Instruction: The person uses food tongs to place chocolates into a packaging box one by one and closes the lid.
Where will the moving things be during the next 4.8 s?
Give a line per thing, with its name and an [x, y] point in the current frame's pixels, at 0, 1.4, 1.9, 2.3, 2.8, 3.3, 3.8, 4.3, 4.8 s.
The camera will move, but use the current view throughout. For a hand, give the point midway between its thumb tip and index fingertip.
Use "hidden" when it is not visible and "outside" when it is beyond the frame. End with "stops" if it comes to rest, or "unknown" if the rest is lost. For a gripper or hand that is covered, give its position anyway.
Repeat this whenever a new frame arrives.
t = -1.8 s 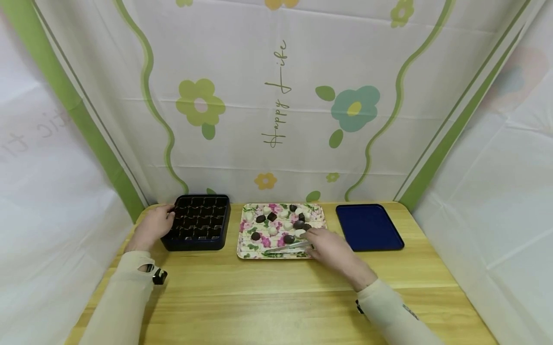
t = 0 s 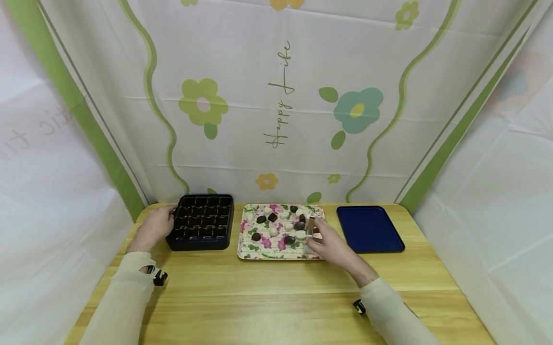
metal food tongs: [309, 235] [300, 226] [281, 221] [274, 220] [275, 219] [268, 215] [238, 213] [226, 219] [228, 216]
white chocolate: [273, 231] [273, 231] [273, 231] [273, 231] [274, 234] [268, 230] [237, 227] [227, 233] [225, 240]
left hand: [170, 211] [181, 212] stops
right hand: [307, 238] [300, 229] [283, 227] [274, 222] [274, 222] [269, 219] [240, 218] [226, 223] [229, 219]

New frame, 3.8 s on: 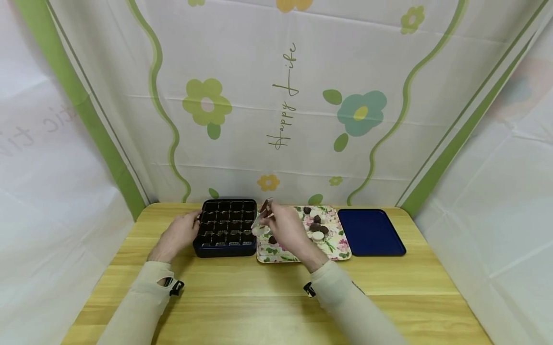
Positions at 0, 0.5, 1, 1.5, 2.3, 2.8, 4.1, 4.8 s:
metal food tongs: [261, 216] [249, 222] [252, 219] [278, 200] [270, 204] [270, 208] [249, 211] [248, 212]
white chocolate: [257, 230] [247, 237] [246, 244] stops
white chocolate: [265, 220] [265, 220] [265, 220] [265, 220] [265, 220] [266, 220] [247, 226] [246, 231]
right hand: [261, 220] [246, 226] [250, 222] [278, 202] [265, 209] [267, 214] [247, 216] [245, 218]

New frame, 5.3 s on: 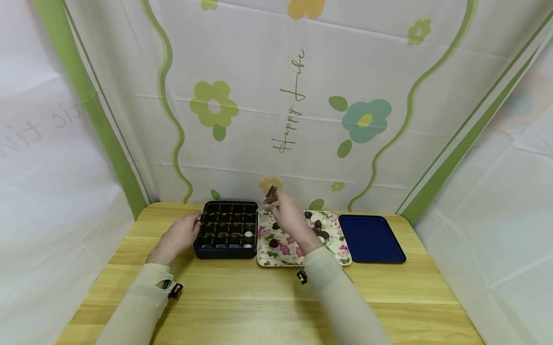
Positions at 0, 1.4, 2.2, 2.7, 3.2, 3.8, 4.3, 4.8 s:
metal food tongs: [268, 198] [286, 203] [264, 199] [252, 204] [254, 200] [290, 198] [307, 203] [307, 206]
white chocolate: hidden [282, 218] [260, 213] [250, 217] [249, 229] stops
right hand: [263, 205] [285, 206] [262, 202] [251, 206] [252, 204] [286, 202] [304, 206] [304, 210]

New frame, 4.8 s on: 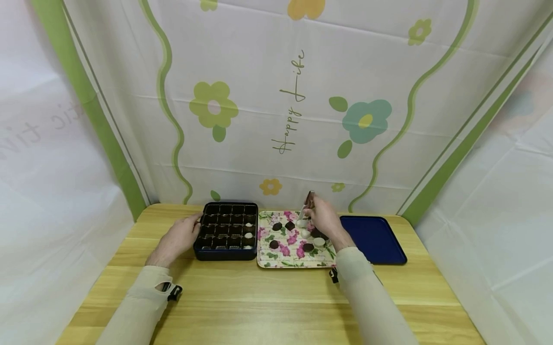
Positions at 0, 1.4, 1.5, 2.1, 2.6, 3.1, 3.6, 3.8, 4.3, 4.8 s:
metal food tongs: [307, 207] [271, 200] [265, 200] [254, 205] [270, 199] [284, 206] [282, 211] [282, 211] [275, 208] [256, 217]
white chocolate: [302, 222] [264, 213] [259, 214] [250, 217] [250, 222] stops
dark chocolate: [277, 226] [277, 226] [277, 226] [277, 226] [277, 226] [277, 226] [276, 226] [276, 227] [268, 222] [250, 230]
right hand: [305, 211] [269, 203] [263, 203] [251, 206] [266, 202] [282, 210] [281, 215] [281, 215] [272, 213] [255, 223]

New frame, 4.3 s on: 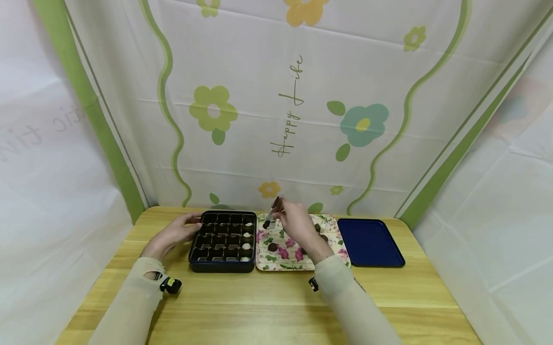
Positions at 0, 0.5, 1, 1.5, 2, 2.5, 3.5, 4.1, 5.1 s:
metal food tongs: [274, 210] [255, 219] [235, 236] [230, 242] [252, 228] [277, 228] [275, 224] [246, 219] [254, 218]
dark chocolate: [267, 224] [249, 232] [232, 251] [231, 259] stops
dark chocolate: [272, 247] [272, 247] [272, 247] [272, 247] [272, 247] [272, 247] [270, 241] [240, 237] [232, 247]
right hand: [271, 215] [254, 225] [231, 240] [227, 247] [250, 233] [275, 233] [274, 229] [246, 226] [252, 222]

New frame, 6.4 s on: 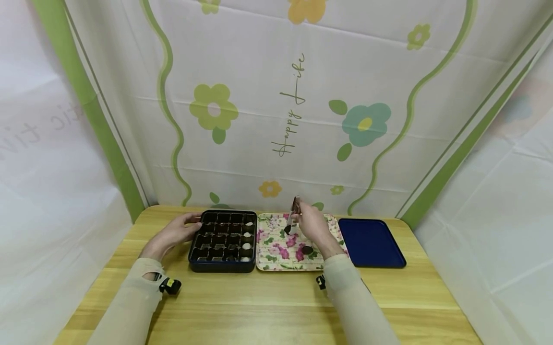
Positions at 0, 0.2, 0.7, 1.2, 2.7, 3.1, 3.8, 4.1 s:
metal food tongs: [293, 213] [293, 213] [280, 207] [252, 209] [275, 205] [304, 203] [309, 210] [310, 206]
dark chocolate: [288, 229] [287, 229] [274, 221] [248, 224] [234, 234] stops
right hand: [291, 217] [291, 216] [280, 211] [251, 212] [271, 210] [300, 207] [314, 204] [311, 209]

